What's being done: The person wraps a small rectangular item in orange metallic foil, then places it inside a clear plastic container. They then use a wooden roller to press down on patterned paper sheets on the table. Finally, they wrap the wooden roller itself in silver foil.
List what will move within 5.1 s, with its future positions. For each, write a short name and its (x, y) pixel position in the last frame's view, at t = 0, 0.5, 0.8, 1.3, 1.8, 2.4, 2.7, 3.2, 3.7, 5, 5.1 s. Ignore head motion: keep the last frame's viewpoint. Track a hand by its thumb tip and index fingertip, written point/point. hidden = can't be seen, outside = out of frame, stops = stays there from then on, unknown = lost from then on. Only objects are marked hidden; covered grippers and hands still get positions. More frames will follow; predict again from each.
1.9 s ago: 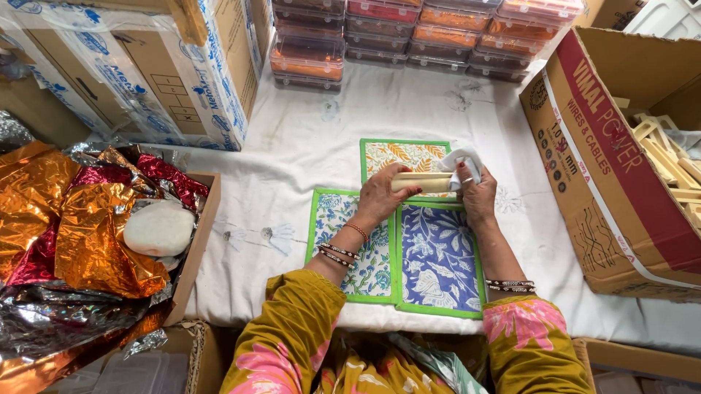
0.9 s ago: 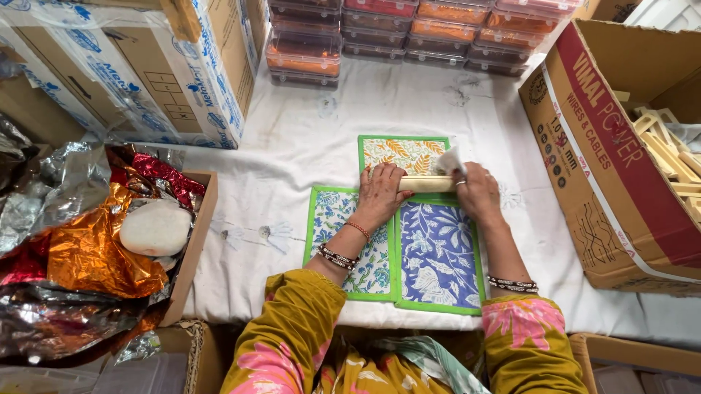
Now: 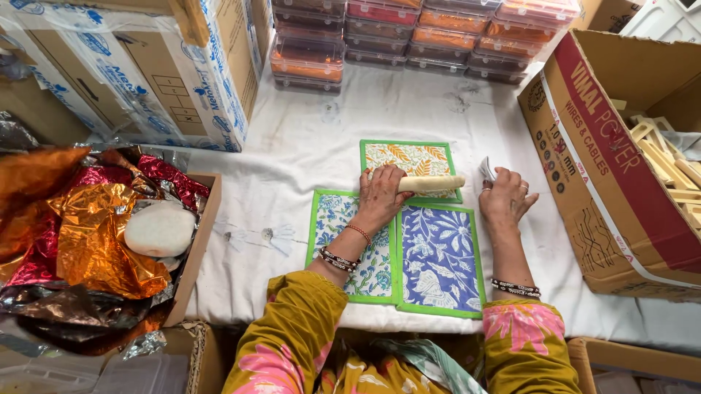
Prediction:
cream cylindrical roll: (422, 184) (412, 184) (444, 165) (447, 165) (414, 182) stops
small white cloth: (487, 171) (499, 187) stops
small orange and silver foil sheet: hidden hidden hidden hidden hidden hidden hidden hidden (122, 216) (200, 197) (192, 181)
large orange and silver foil sheet: (103, 241) (103, 241) (103, 241) (103, 241) (103, 241) (103, 241) (103, 241) (103, 241) (112, 252) (76, 229) (76, 229)
left hand: (413, 196)/(404, 175) (408, 194)/(406, 173) (413, 173)/(400, 143) (410, 169)/(398, 143) (405, 188)/(407, 170) (412, 182)/(416, 164) (331, 148)/(327, 135) (146, 202)/(130, 191) (118, 186)/(112, 180) (202, 185)/(196, 179) (182, 168)/(181, 163)
right hand: (487, 184)/(498, 172) (419, 197)/(425, 167) (434, 181)/(444, 163) (432, 181)/(446, 165) (419, 196)/(421, 175) (419, 192)/(423, 173) stops

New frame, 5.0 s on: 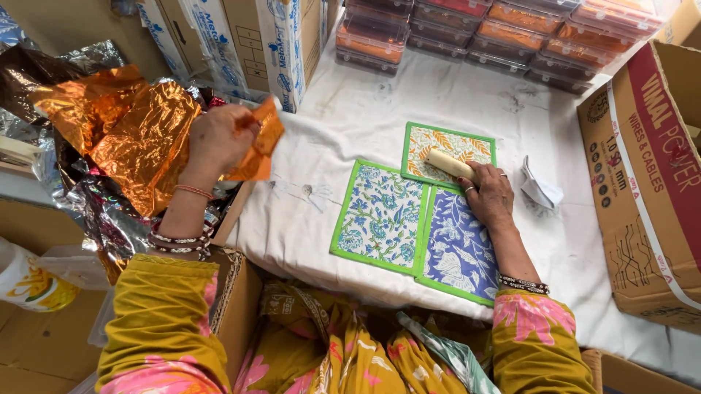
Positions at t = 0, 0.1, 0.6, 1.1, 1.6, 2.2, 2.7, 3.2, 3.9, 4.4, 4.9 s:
cream cylindrical roll: (453, 166) (452, 165) (453, 166) (451, 164) (456, 166) (453, 166) (455, 166) (453, 164) (478, 148) (447, 167) (444, 166)
small orange and silver foil sheet: (254, 142) (250, 126) (261, 76) (352, 148) (405, 163) (408, 159) (410, 153) (413, 117) (390, 159) (405, 178) (405, 178)
large orange and silver foil sheet: (148, 148) (148, 148) (148, 148) (148, 148) (148, 148) (148, 148) (148, 148) (148, 148) (148, 148) (148, 148) (114, 129)
left hand: (257, 132)/(254, 125) (244, 112)/(243, 109) (277, 98)/(277, 97) (346, 150)/(360, 138) (410, 157)/(415, 143) (395, 147)/(399, 116) (387, 129)/(387, 126) (395, 77)/(388, 73) (422, 164)/(419, 119) (409, 146)/(409, 118) (186, 104)/(135, 73)
right hand: (461, 181)/(469, 163) (461, 181)/(469, 163) (461, 180)/(469, 162) (460, 179)/(468, 161) (459, 180)/(469, 161) (459, 181)/(470, 163) (460, 180)/(469, 163) (461, 179)/(470, 162) (476, 168)/(492, 154) (454, 184)/(464, 165) (452, 183)/(463, 164)

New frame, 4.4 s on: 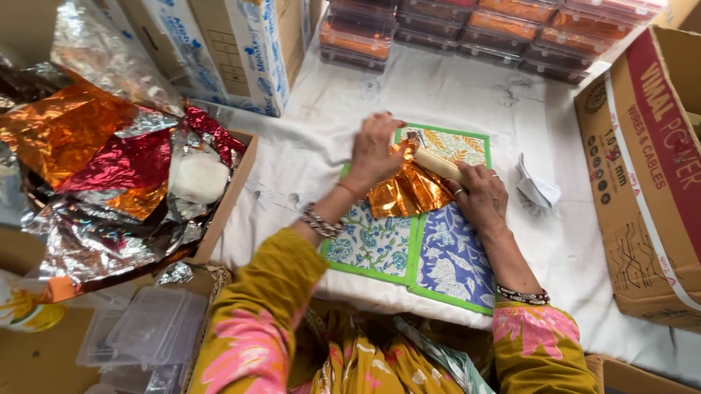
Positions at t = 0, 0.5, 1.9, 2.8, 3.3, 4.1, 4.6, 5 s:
smooth white stone: (198, 178) (198, 178) (198, 179) (192, 165) (146, 157) stops
large orange and silver foil sheet: (115, 60) (87, 147) (70, 166) (70, 166) (114, 155) (109, 159) stops
left hand: (400, 147)/(399, 118) (165, 115)/(109, 84) (208, 172)/(153, 142) (199, 172)/(171, 161) (112, 154)/(109, 136) (190, 145)/(172, 129) (369, 217)/(377, 190) (281, 196)/(280, 159)

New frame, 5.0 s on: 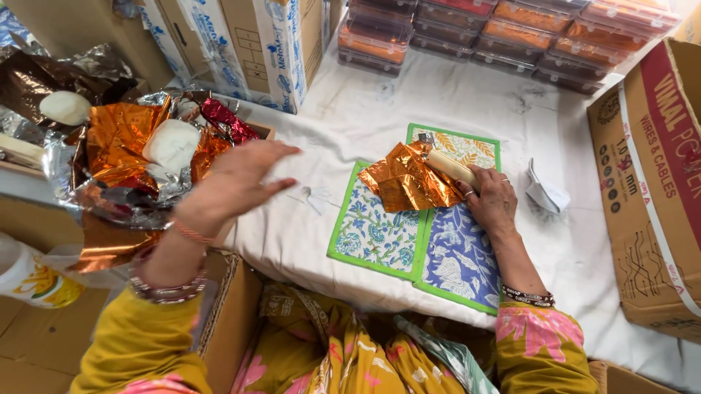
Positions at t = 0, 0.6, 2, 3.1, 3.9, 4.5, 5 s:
cream cylindrical roll: (452, 169) (453, 168) (479, 163) (468, 162) (467, 166) (481, 161) (481, 163)
small orange and silver foil sheet: (410, 180) (410, 180) (419, 157) (442, 185) (428, 146) (447, 153) (444, 164)
left hand: (297, 186)/(298, 151) (351, 204)/(361, 179) (444, 184)/(449, 175) (430, 141)/(412, 109) (452, 178)/(440, 142) (435, 188)/(436, 188) (436, 179)/(430, 152)
right hand: (460, 186)/(471, 167) (461, 186)/(473, 166) (480, 179)/(496, 167) (469, 183)/(483, 166) (469, 184)/(483, 170) (483, 182)/(497, 167) (482, 180)/(497, 168)

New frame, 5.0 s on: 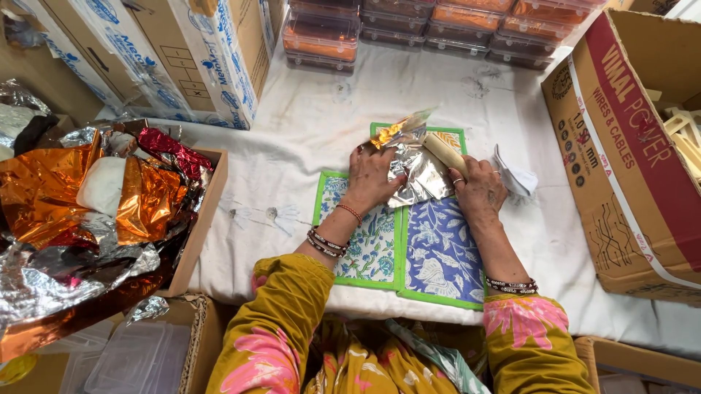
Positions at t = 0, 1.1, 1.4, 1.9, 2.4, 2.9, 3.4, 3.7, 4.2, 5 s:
cream cylindrical roll: (447, 155) (444, 154) (445, 155) (440, 153) (411, 180) (415, 184) (416, 186) (413, 183) stops
small orange and silver foil sheet: (411, 162) (416, 167) (416, 170) (416, 164) (418, 160) (414, 156) (415, 145) stops
left hand: (405, 178)/(395, 151) (403, 193)/(402, 165) (392, 188)/(396, 156) (398, 184)/(392, 138) (381, 145)/(384, 132) (409, 188)/(410, 176) (411, 206)/(414, 183) (415, 198)/(410, 178) (408, 196)/(409, 179) (417, 189)/(408, 180)
right hand: (451, 173)/(464, 158) (451, 174)/(462, 157) (451, 174)/(462, 157) (449, 172)/(458, 155) (426, 190)/(423, 170) (419, 201)/(419, 176) (419, 199)/(427, 176) (419, 198)/(427, 176) (412, 210)/(417, 199) (420, 193)/(418, 187)

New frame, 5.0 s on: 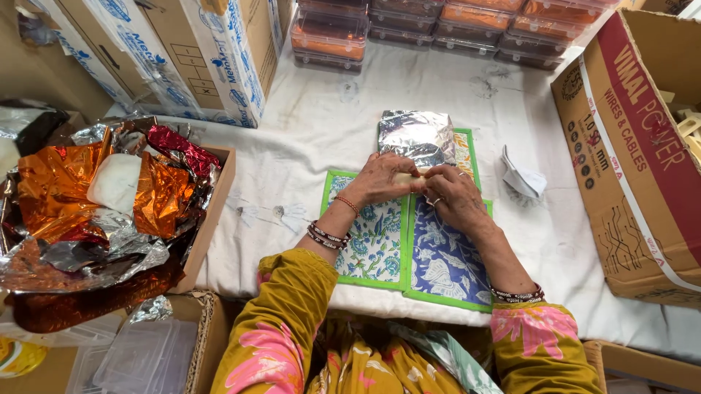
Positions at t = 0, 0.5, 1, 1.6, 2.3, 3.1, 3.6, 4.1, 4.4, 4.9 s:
small orange and silver foil sheet: (416, 147) (416, 147) (420, 150) (426, 150) (423, 148) (424, 152) (424, 156) (425, 156) (425, 159) (423, 162)
left hand: (422, 189)/(414, 180) (413, 176)/(412, 173) (408, 158)/(414, 151) (413, 179)/(413, 158) (410, 175)/(413, 155) (406, 168)/(404, 156) (406, 169)/(404, 158) (401, 167)/(404, 154) (397, 164)/(400, 154) (398, 170)/(401, 150)
right hand: (426, 193)/(424, 187) (443, 173)/(443, 161) (439, 175)/(435, 169) (446, 168)/(443, 172) (436, 184)/(438, 167) (439, 180)/(447, 165) (448, 176)/(449, 168) (443, 182)/(450, 161) (447, 180)/(449, 167) (449, 173)/(448, 163)

